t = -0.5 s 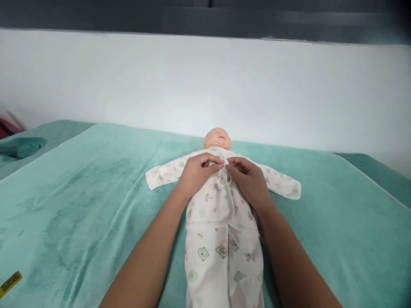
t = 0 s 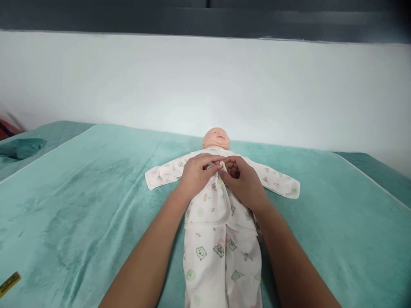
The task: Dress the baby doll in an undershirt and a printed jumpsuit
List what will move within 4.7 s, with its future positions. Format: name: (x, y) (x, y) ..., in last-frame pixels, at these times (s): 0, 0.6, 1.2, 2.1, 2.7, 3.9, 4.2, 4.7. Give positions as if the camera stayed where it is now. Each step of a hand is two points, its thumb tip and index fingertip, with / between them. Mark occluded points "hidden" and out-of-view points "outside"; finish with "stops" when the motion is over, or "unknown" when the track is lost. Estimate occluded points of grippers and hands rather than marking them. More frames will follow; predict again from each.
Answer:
left hand: (220, 165)/(227, 160) (216, 168)/(225, 168) (211, 166)/(222, 166) (224, 183)/(223, 185) (222, 184)/(218, 185) (225, 179)/(226, 178) (225, 179)/(226, 178) (217, 186)/(225, 177)
right hand: (221, 172)/(222, 165) (221, 172)/(221, 165) (230, 166)/(227, 163) (225, 185)/(237, 196) (232, 179)/(231, 185) (228, 181)/(229, 183) (226, 188)/(227, 185) (224, 188)/(228, 184)

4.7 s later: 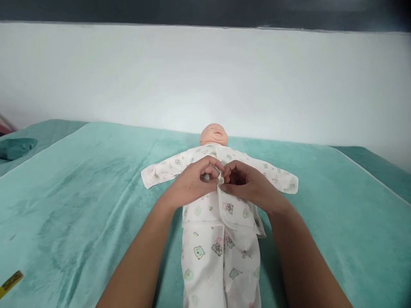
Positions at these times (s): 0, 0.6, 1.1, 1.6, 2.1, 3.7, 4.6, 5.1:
white printed baby shirt: (220, 190) (221, 190) (224, 188) (219, 187) (214, 187) (211, 188) (207, 193) (215, 188)
left hand: (215, 184)/(222, 174) (219, 180)/(222, 176) (209, 174)/(218, 180) (194, 158)/(196, 158) (195, 159)/(195, 159) (143, 177)/(148, 166) (137, 174)/(138, 167) (138, 181)/(142, 171)
right hand: (222, 186)/(225, 181) (224, 179)/(227, 180) (239, 160)/(240, 167) (231, 164)/(229, 153) (227, 166)/(224, 153) (275, 177)/(287, 173) unknown

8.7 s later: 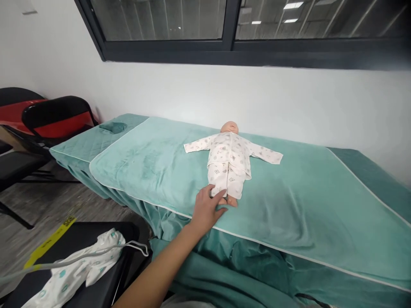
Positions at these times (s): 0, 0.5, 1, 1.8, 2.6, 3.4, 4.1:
white printed baby shirt: (229, 152) (229, 152) (229, 152) (229, 152) (229, 152) (229, 152) (225, 141)
left hand: (225, 209)/(225, 192) (219, 201)/(221, 193) (216, 201)/(215, 186) (211, 197)/(216, 183) (230, 197)/(234, 193) (209, 177)/(208, 171) (214, 148)/(211, 143)

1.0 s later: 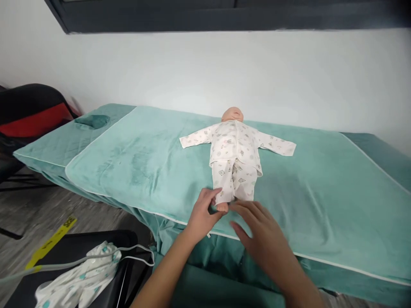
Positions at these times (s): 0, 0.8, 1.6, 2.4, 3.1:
white printed baby shirt: (234, 143) (234, 143) (234, 143) (234, 143) (229, 132)
white printed baby pants: (233, 180) (232, 179) (231, 177) (232, 187) (228, 173)
left hand: (224, 209)/(222, 190) (217, 203)/(222, 188) (241, 204)/(247, 199) (214, 181)/(212, 173) (216, 141)/(212, 135)
right hand: (231, 221)/(225, 208) (230, 211)/(226, 213) (248, 204)/(247, 204) (266, 178)/(265, 179) (248, 144)/(246, 139)

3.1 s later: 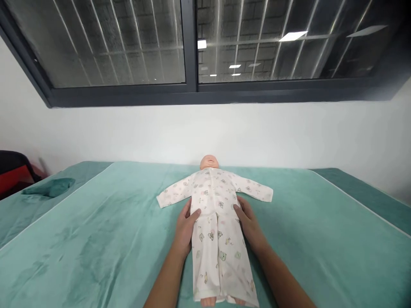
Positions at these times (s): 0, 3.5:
right hand: (237, 206)/(234, 198) outside/(276, 294)

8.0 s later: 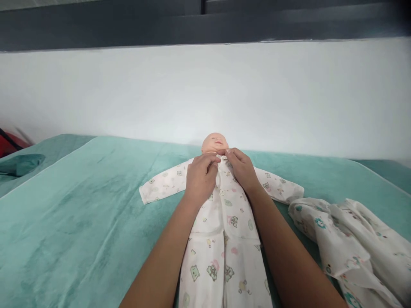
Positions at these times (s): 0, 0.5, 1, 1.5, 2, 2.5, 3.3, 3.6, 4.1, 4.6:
left hand: (214, 164)/(223, 162) (214, 179)/(223, 175) (216, 180)/(222, 176) (214, 181)/(224, 179) (216, 180)/(222, 175) (212, 183)/(221, 182) (226, 203)/(225, 197) (228, 202)/(225, 199) stops
right hand: (228, 152)/(222, 157) (225, 165)/(221, 173) (225, 189)/(226, 172) (227, 189)/(222, 174) (228, 189)/(225, 172) (228, 185)/(225, 175) (227, 186)/(221, 185) (228, 184)/(224, 181) stops

